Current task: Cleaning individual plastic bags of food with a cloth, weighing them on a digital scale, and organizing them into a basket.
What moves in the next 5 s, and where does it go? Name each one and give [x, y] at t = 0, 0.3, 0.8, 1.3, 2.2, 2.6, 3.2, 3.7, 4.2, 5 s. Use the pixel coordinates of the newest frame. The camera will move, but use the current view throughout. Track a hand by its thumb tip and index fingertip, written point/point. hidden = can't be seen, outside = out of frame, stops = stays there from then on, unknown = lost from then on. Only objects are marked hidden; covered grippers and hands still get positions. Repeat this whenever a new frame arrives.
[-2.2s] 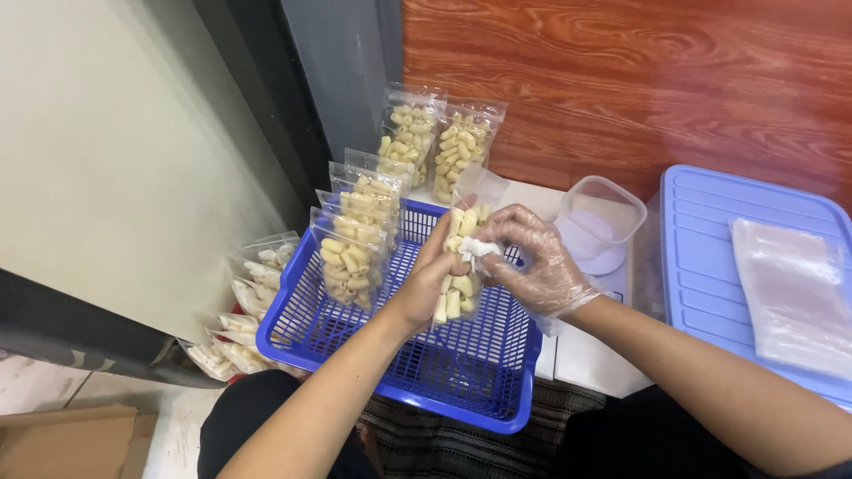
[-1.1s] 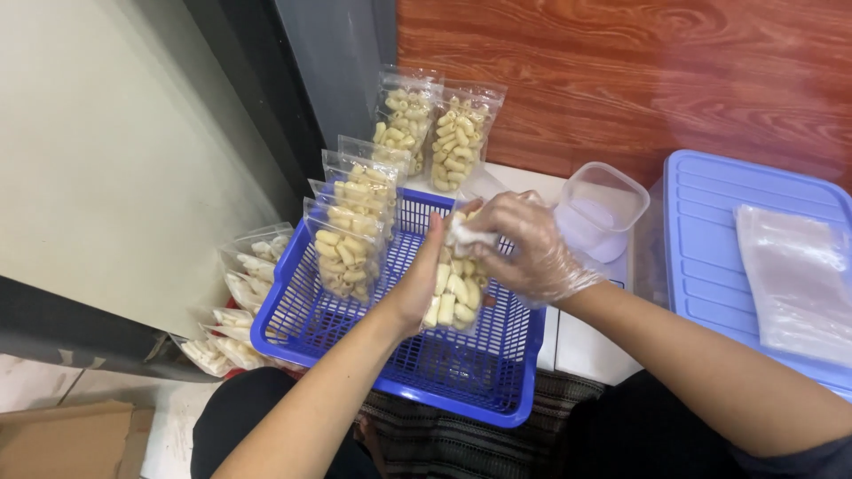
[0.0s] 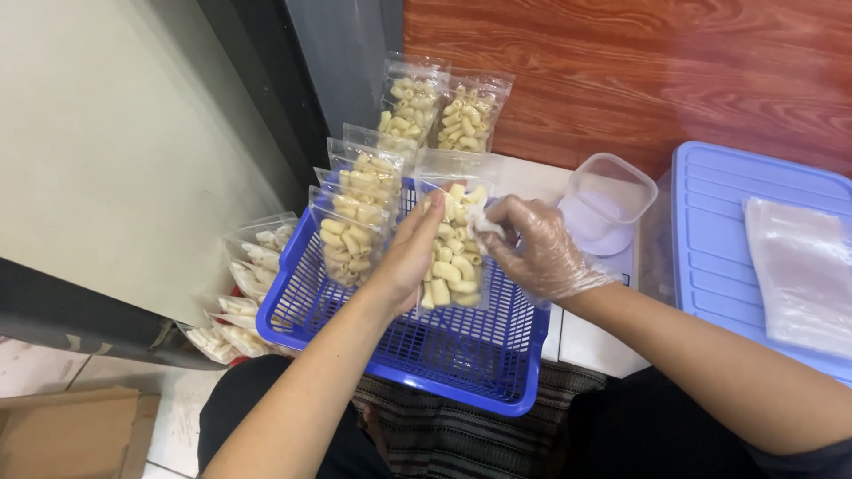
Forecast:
clear bag of macaroni: [453, 239] [397, 195] [447, 248] [502, 220] [500, 226] [511, 217] [504, 221] [508, 217] stops
small white cloth: [485, 222] [478, 272] [546, 201] [567, 204] [569, 199] [576, 190] [577, 196] stops
clear bag of macaroni: [347, 243] [347, 243] [347, 243] [347, 243] [354, 245] [357, 246] [358, 244] [377, 248] [467, 216] [444, 214]
left hand: [438, 194]/[458, 186] [399, 179]/[385, 158] [465, 246]/[464, 218] [472, 264]/[467, 202] [408, 253]/[349, 154] [392, 240]/[342, 146] [390, 241]/[334, 145] [422, 224]/[371, 149] [503, 212]/[479, 172] [444, 217]/[466, 145]
right hand: [482, 233]/[485, 223] [480, 276]/[483, 275] [513, 207]/[518, 165] [544, 198]/[537, 196] [538, 198]/[545, 179] [559, 187]/[558, 173] [553, 199]/[557, 179] [556, 196]/[556, 185] [558, 196]/[560, 185] [562, 200]/[560, 188]

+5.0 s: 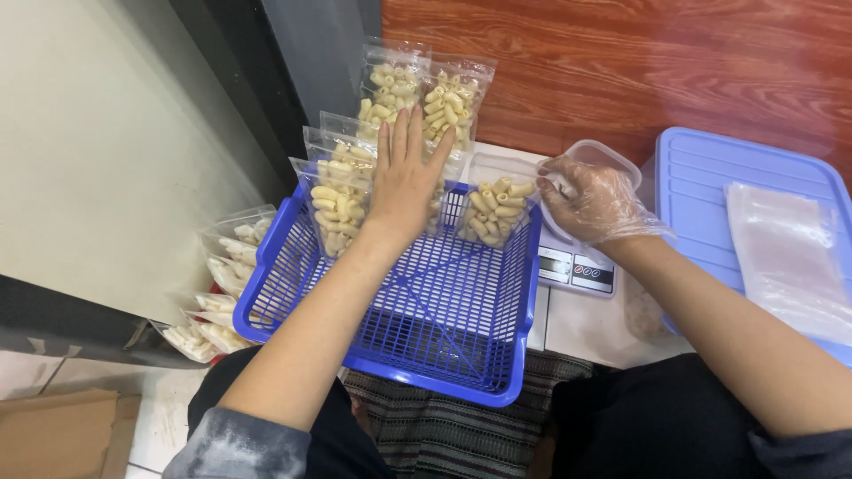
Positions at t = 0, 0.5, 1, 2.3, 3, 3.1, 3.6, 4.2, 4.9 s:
small white cloth: [563, 188] [562, 185] [565, 184] [585, 152] [542, 91] [537, 82] [509, 42] [575, 126] [563, 165]
clear bag of macaroni: [429, 202] [432, 203] hidden [405, 177] stops
clear bag of macaroni: [454, 105] [454, 105] [454, 105] [454, 105] [454, 105] [444, 104] [453, 88] [465, 193] [464, 227]
left hand: [430, 207]/[450, 132] [427, 205]/[457, 128] [449, 192]/[474, 120] [231, 115]/[242, 113] [343, 152]/[333, 137] [342, 152]/[333, 136] [337, 153]/[330, 133] [475, 243]/[458, 172] [435, 212]/[450, 202]
right hand: [546, 186]/[545, 175] [546, 180]/[540, 171] [540, 183]/[543, 167] [559, 136]/[551, 125] [474, 102]/[477, 79] [479, 83]/[484, 74] [495, 47]/[490, 39] [539, 105]/[527, 96] [573, 129]/[581, 126]

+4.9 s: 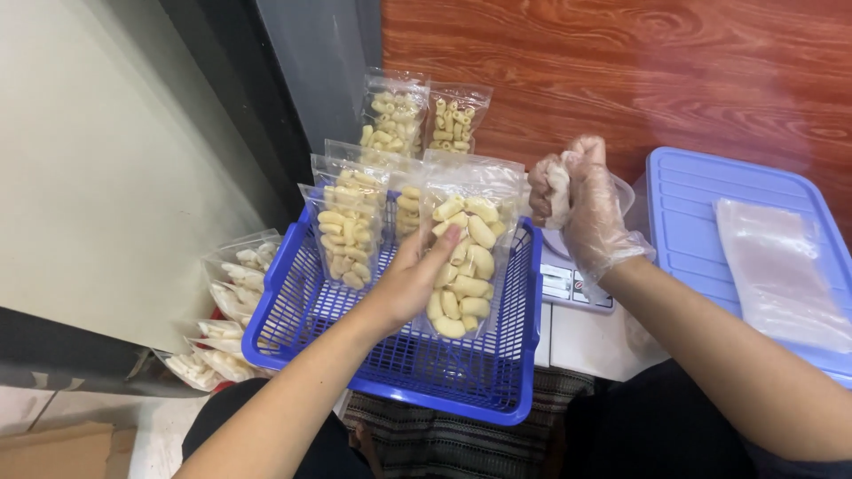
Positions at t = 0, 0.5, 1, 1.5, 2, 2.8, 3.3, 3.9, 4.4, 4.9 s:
small white cloth: [558, 189] [485, 186] [437, 220] [458, 194] [449, 193] [475, 180] [442, 209] [471, 185] [456, 243] [462, 235]
clear bag of macaroni: [465, 250] [468, 261] [451, 244] [448, 254] [446, 253] [454, 245] [448, 252] [451, 248] [420, 225] [420, 221]
left hand: [437, 236]/[450, 226] [445, 206]/[495, 230] [405, 186]/[475, 207] [407, 185]/[474, 219] [406, 200]/[453, 201] [477, 262]/[468, 198] [470, 265]/[457, 189] [465, 262]/[456, 187] [423, 207]/[401, 170] [407, 187]/[424, 174]
right hand: [566, 156]/[574, 153] [480, 207]/[478, 175] [453, 232]/[439, 215] [468, 218]/[464, 193] [462, 208]/[460, 193] [474, 192]/[481, 179] [450, 216]/[449, 215] [474, 194]/[475, 188] [458, 252]/[461, 247] [461, 244]/[464, 236]

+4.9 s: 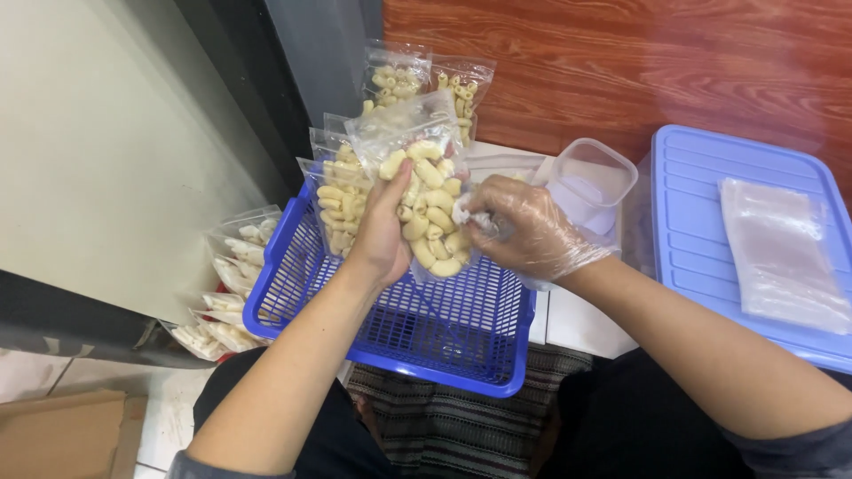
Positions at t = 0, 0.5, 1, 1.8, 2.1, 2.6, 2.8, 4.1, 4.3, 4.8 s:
small white cloth: [466, 212] [485, 163] [467, 207] [421, 292] [435, 243] [466, 183] [481, 171] [473, 187] [486, 165] [458, 187]
clear bag of macaroni: [423, 197] [451, 227] [427, 208] [450, 220] [452, 236] [452, 252] [450, 238] [449, 234] [457, 238] [453, 250]
left hand: [411, 161]/[429, 149] [459, 207]/[463, 186] [401, 160]/[437, 168] [429, 167]/[454, 164] [405, 173]/[450, 178] [445, 200]/[469, 192] [469, 213]/[466, 165] [464, 201]/[451, 169] [472, 248]/[471, 163] [475, 244]/[471, 206]
right hand: [466, 221]/[468, 213] [487, 172]/[494, 166] [469, 216]/[472, 206] [435, 293]/[438, 288] [440, 254]/[445, 250] [464, 197]/[468, 194] [479, 180]/[490, 178] [464, 203]/[485, 193] [479, 181]/[496, 179] [457, 197]/[465, 194]

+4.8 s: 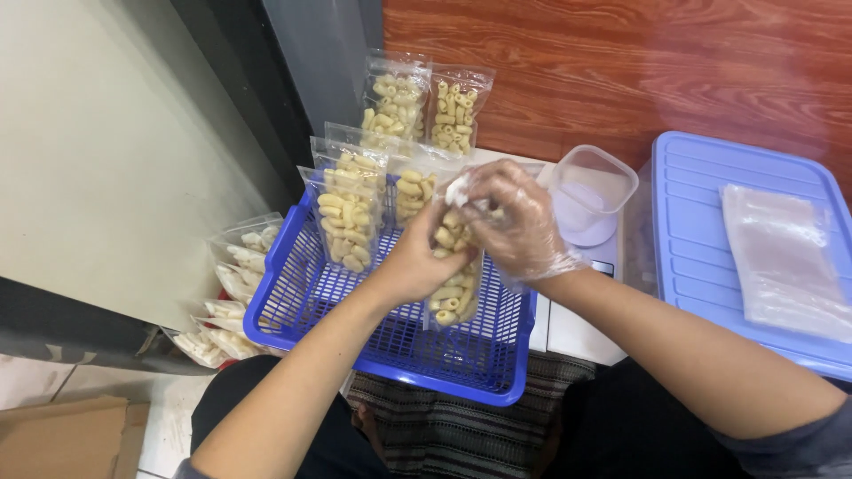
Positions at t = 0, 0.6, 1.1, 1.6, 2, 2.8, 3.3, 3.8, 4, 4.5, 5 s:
small white cloth: [459, 190] [448, 186] [492, 159] [448, 219] [422, 242] [445, 243] [487, 180] [481, 197] [475, 203] [479, 183] [493, 175]
clear bag of macaroni: [454, 253] [461, 252] [449, 218] [438, 224] [442, 227] [413, 194] [448, 213] [446, 218] [445, 221] [457, 237] [461, 236]
left hand: [476, 247]/[472, 210] [476, 256]/[472, 196] [453, 205]/[444, 171] [407, 183]/[421, 167] [407, 175]/[442, 185] [399, 151]/[430, 161] [452, 202]/[460, 201] [460, 226]/[450, 191] [467, 235]/[455, 197] [477, 252]/[474, 190] [481, 252]/[483, 166]
right hand: [457, 200]/[466, 198] [449, 192]/[455, 191] [484, 167]/[500, 163] [447, 226]/[450, 218] [431, 254]/[427, 243] [447, 245]/[458, 244] [481, 180]/[497, 187] [478, 195]/[496, 201] [469, 199]/[483, 203] [480, 180]/[493, 181] [495, 173]/[507, 172]

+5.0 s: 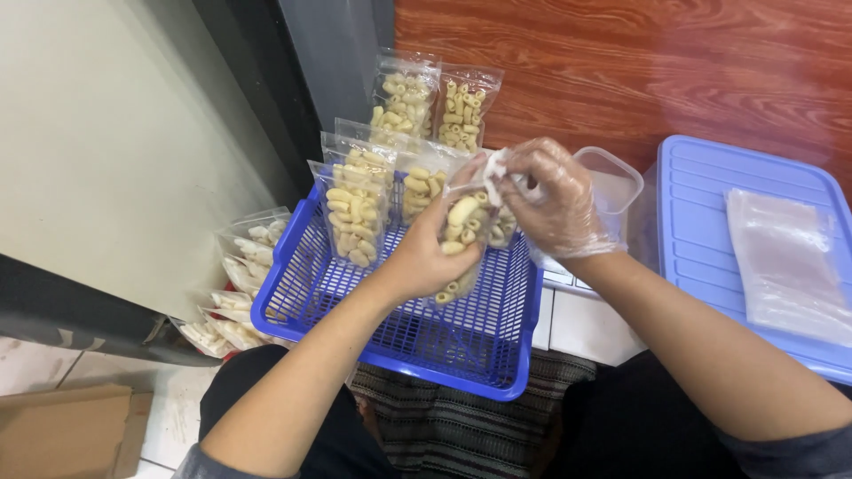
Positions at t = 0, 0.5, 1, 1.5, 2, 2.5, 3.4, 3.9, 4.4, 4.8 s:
small white cloth: [495, 172] [544, 183] [538, 209] [745, 150] [681, 176] hidden hidden hidden [583, 206] [561, 206]
clear bag of macaroni: [463, 232] [440, 204] [457, 241] [663, 105] [614, 171] [612, 192] [612, 190] [639, 102] [488, 225] [490, 230]
left hand: [483, 248]/[486, 163] [466, 223]/[443, 177] [480, 237]/[466, 229] [462, 268]/[462, 252] [464, 269]/[472, 253] [461, 274]/[464, 257] [451, 305]/[436, 285] [455, 304]/[444, 287] [440, 299]/[416, 291] [449, 294]/[445, 264]
right hand: [498, 170]/[509, 169] [545, 170]/[536, 160] [502, 217]/[500, 221] [719, 114]/[713, 111] [655, 168]/[662, 171] [686, 158]/[673, 163] [645, 200]/[649, 198] [731, 111]/[733, 110] [545, 190]/[537, 187] [532, 203]/[523, 182]

